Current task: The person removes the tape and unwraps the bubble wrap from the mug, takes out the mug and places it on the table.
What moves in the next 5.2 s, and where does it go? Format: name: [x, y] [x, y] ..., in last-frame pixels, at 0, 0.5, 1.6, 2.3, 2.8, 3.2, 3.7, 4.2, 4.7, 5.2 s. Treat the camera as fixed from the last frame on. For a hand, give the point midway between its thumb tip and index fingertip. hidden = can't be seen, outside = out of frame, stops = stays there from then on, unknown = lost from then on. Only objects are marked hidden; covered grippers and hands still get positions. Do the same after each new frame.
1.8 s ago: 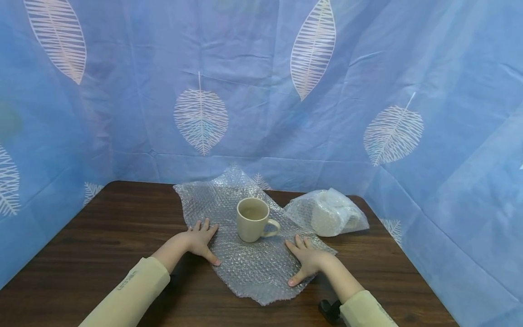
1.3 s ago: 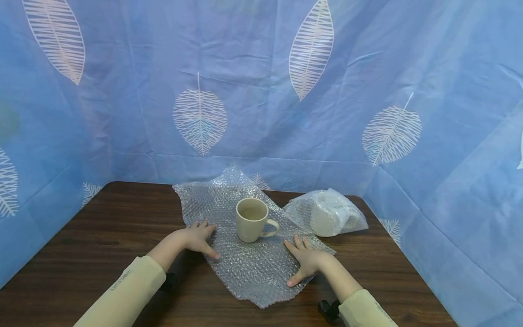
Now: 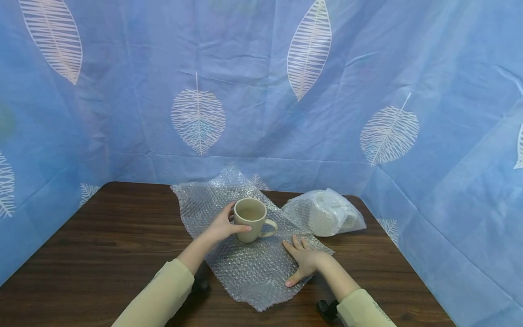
beige ceramic mug: [250, 220] [250, 220] [250, 219] [250, 219] [250, 219] [246, 215] [241, 214] [238, 214] [231, 214] [220, 208]
left hand: [250, 213] [253, 214] [253, 214] [253, 214] [252, 213] [249, 210] [244, 208] [240, 209] [234, 209] [222, 202]

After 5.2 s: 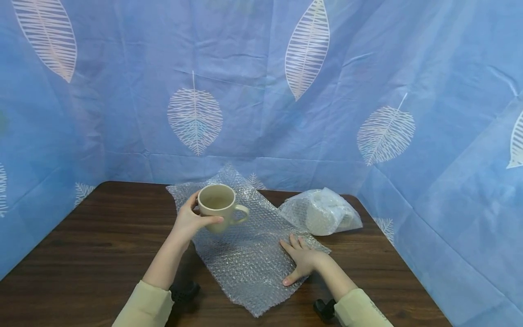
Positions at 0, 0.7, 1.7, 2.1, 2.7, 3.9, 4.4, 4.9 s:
beige ceramic mug: [217, 208] [198, 199] [171, 194] [161, 194] [151, 197] hidden [142, 210] [142, 213]
left hand: [219, 202] [200, 195] [172, 189] [161, 189] [153, 191] unknown

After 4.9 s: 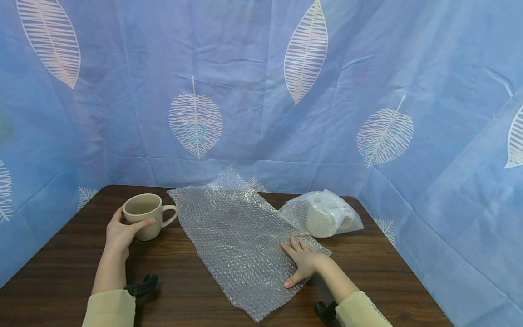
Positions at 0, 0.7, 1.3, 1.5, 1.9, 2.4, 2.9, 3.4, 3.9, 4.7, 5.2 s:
left hand: [144, 211] [143, 213] [145, 211] [145, 210] [144, 204] [135, 190] [142, 180] [165, 179] [202, 184] [242, 190] [262, 198]

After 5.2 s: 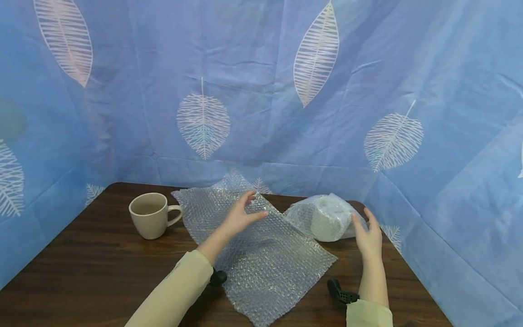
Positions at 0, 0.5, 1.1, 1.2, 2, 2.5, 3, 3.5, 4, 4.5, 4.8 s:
left hand: [268, 201] [278, 200] [290, 205] [293, 206] [303, 212] [308, 215] [314, 219] [318, 221] [323, 223] [324, 221] [324, 218]
right hand: [368, 210] [375, 215] [378, 223] [378, 224] [374, 227] [370, 224] [368, 223] [366, 224] [365, 223] [364, 221] [363, 217]

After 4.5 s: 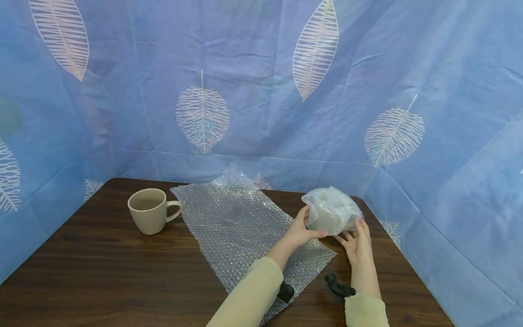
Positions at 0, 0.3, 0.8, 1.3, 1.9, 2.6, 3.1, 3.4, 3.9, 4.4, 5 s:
bubble-wrapped mug: [332, 211] [331, 207] [326, 202] [322, 199] [312, 195] [297, 196] [284, 198] [278, 200] [269, 206] [266, 211] [263, 215]
left hand: [324, 217] [324, 214] [320, 207] [314, 201] [303, 195] [289, 196] [277, 197] [273, 198] [263, 204] [259, 208] [257, 210]
right hand: [364, 217] [363, 213] [357, 206] [354, 202] [344, 198] [331, 198] [318, 202] [311, 202] [301, 209] [296, 215] [295, 221]

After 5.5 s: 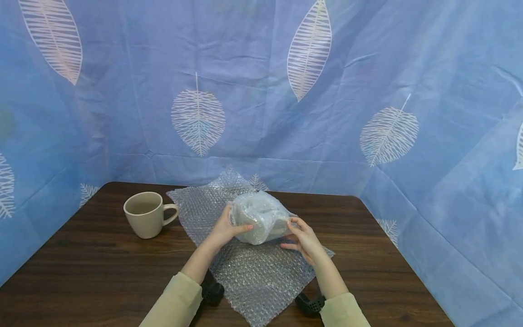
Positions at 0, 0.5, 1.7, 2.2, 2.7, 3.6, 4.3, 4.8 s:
left hand: [250, 213] [248, 213] [242, 205] [249, 206] [254, 209] stops
right hand: [292, 222] [294, 222] [294, 214] [276, 206] [264, 206] [257, 208] stops

